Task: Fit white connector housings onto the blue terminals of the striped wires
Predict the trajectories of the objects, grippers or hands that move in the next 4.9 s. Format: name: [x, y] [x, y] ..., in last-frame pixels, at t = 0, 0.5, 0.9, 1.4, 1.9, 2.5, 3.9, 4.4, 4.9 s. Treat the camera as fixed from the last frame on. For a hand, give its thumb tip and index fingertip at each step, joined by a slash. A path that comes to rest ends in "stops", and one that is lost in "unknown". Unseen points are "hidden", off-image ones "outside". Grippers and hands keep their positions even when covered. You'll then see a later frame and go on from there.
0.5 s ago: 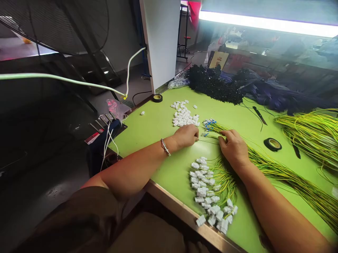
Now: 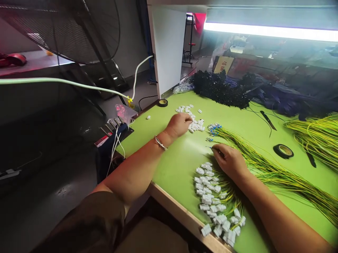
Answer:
white connector housing: hidden hidden [210, 143] [211, 144] [212, 147] [213, 148] [213, 175] [205, 162] [205, 162]
yellow-green wire with blue terminal: [213, 148] [215, 148] [221, 148] [220, 149] [218, 150] [218, 149] [224, 179] hidden hidden
left hand: [194, 125]/[195, 128] [195, 133]/[197, 134] [215, 141]/[213, 143] [217, 145]/[214, 144] [218, 146]/[213, 146] [219, 147]/[213, 146] [212, 172]/[213, 174] [193, 130]/[195, 130] [206, 134]/[207, 134]
right hand: [214, 151]/[212, 151] [216, 150]/[214, 151] [221, 148]/[221, 152] [221, 150]/[220, 153] [216, 150]/[216, 154] [216, 150]/[220, 154] [218, 145]/[217, 145] [219, 146]/[218, 148] [221, 145]/[219, 147]

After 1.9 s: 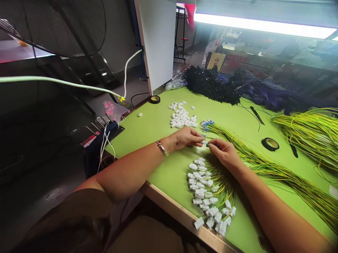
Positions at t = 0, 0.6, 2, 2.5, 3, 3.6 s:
white connector housing: [204, 142] [205, 143] [205, 169] [198, 157] stops
yellow-green wire with blue terminal: [209, 145] [209, 144] [216, 172] hidden hidden hidden
white connector housing: hidden hidden hidden hidden [199, 128] [204, 138]
left hand: [209, 141]/[205, 141] [210, 142]/[205, 141] [204, 167]/[205, 168] [185, 126]/[188, 126] [198, 130]/[199, 130] [206, 139]/[205, 136]
right hand: [208, 145]/[208, 149] [207, 145]/[211, 149] [210, 140]/[209, 140] [211, 141]/[210, 143] [212, 140]/[211, 142] [211, 143]/[210, 146]

